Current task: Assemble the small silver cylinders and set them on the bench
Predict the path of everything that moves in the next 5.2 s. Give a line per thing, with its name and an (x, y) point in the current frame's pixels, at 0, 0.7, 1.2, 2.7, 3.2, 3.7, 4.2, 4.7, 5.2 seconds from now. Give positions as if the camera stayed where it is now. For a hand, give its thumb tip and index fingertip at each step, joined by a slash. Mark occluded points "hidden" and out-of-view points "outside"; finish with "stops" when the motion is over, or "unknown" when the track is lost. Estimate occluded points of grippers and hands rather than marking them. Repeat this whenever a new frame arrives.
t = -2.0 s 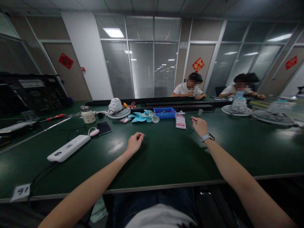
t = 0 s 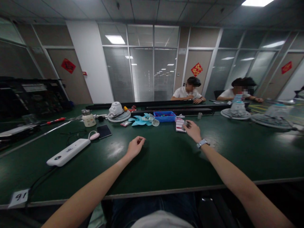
small silver cylinder: (187, 126) (158, 144) (157, 145) hidden (190, 128) stops
small dark screw: hidden hidden hidden (150, 148) (169, 135) (190, 121) (189, 121) (189, 122) hidden
left hand: (113, 139)/(114, 140) (124, 144)/(125, 140) (127, 142)/(128, 141) (113, 137)/(115, 139) stops
right hand: (152, 125)/(154, 122) (125, 150)/(126, 140) (124, 153)/(124, 142) (153, 124)/(155, 117) (121, 152)/(116, 150) (162, 122)/(160, 120) stops

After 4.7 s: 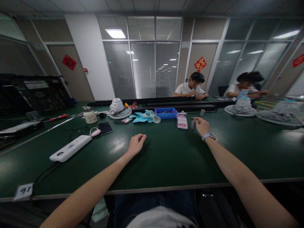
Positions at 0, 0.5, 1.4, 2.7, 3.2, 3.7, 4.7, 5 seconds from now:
small silver cylinder: (193, 125) (193, 125) (193, 125) hidden (156, 146) (155, 146) (200, 125) (200, 125)
small dark screw: (193, 118) hidden hidden hidden hidden hidden (149, 146) (149, 146)
left hand: (114, 135)/(115, 137) (114, 136)/(115, 137) (114, 136)/(115, 137) (117, 137)/(116, 138) (124, 143)/(125, 140) (120, 137)/(121, 137) (112, 137)/(113, 134) (109, 136)/(112, 133)

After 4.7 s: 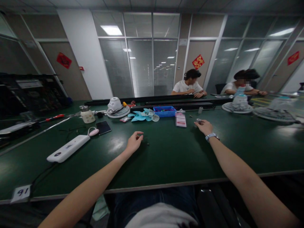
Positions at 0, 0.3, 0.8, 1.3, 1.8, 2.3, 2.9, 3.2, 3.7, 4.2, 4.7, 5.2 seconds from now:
small silver cylinder: (198, 122) (197, 122) (197, 123) (197, 123) (197, 123) (197, 123) (197, 123) (197, 123) (197, 123) (197, 122) (156, 141) (156, 141)
left hand: (111, 135)/(112, 133) (108, 135)/(111, 132) (107, 136)/(110, 138) (107, 135)/(111, 138) (108, 136)/(112, 139) (109, 136)/(113, 139) (110, 137)/(114, 140) (111, 138)/(115, 141) (111, 138)/(115, 141) (111, 137)/(115, 141) (122, 139)/(122, 136) (125, 138)/(125, 138)
right hand: (165, 122)/(169, 121) (157, 119)/(164, 112) (118, 151)/(113, 146) (148, 120)/(147, 119) (167, 118)/(167, 117) (168, 117)/(168, 117) (169, 118)/(168, 117) (168, 118)/(168, 117) (167, 118)/(169, 117) (162, 120)/(166, 119) (123, 146)/(122, 138) (123, 147)/(122, 139)

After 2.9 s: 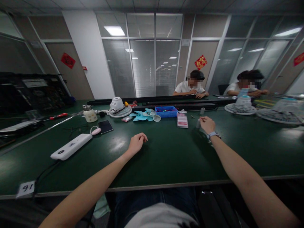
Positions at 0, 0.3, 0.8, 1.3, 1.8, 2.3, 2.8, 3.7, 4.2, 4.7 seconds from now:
small silver cylinder: (199, 124) (199, 124) (199, 124) (200, 123) (158, 141) (158, 142) (156, 142) (195, 120) (195, 122) (196, 124)
small dark screw: (149, 144) (149, 144) (149, 144) (149, 144) (149, 144) (149, 144) (149, 144) (149, 144) (149, 144) (169, 133)
left hand: (111, 137)/(115, 140) (112, 137)/(116, 141) (112, 137)/(116, 141) (113, 137)/(117, 140) (123, 139)/(124, 136) (126, 138)/(127, 138) (119, 136)/(119, 136) (115, 134)/(116, 134) (112, 132)/(113, 132) (112, 133)/(112, 132)
right hand: (171, 119)/(170, 118) (170, 119)/(169, 118) (169, 119)/(170, 117) (164, 121)/(167, 120) (124, 146)/(123, 138) (124, 147)/(124, 139) (124, 147)/(124, 139) (159, 120)/(162, 117) (150, 123)/(154, 113) (120, 147)/(116, 147)

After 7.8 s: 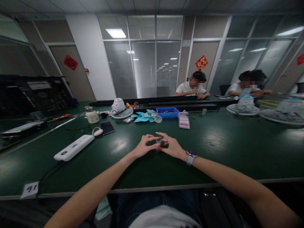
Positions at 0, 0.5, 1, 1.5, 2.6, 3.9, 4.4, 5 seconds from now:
right hand: (126, 150)/(125, 133) (126, 150)/(125, 132) (125, 152)/(124, 134) (125, 152)/(124, 134) (125, 152)/(124, 134) (132, 136)/(128, 134) stops

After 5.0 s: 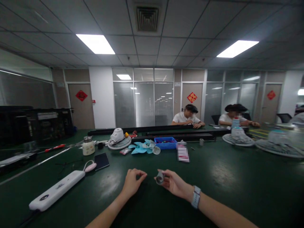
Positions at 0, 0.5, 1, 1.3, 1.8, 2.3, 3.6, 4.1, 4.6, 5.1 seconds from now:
small silver cylinder: (160, 178) (158, 177) (159, 179) (161, 179) (163, 174) (200, 154) (199, 158) stops
small dark screw: (148, 185) (148, 185) (148, 185) (148, 185) (148, 185) (148, 185) hidden hidden (196, 152) hidden
left hand: (114, 174)/(115, 176) (114, 173)/(115, 175) (114, 173)/(115, 175) (114, 174)/(115, 174) (114, 173)/(115, 174) (114, 173)/(115, 174) (109, 171)/(111, 169) (110, 171)/(112, 171) (110, 172)/(113, 172) (111, 173)/(113, 173)
right hand: (131, 171)/(127, 170) (131, 170)/(128, 170) (130, 172)/(127, 170) (131, 172)/(127, 170) (132, 169)/(131, 164) (168, 153)/(171, 148) (117, 192)/(110, 186) (152, 155)/(148, 152) (169, 152)/(168, 150) (170, 151)/(169, 150)

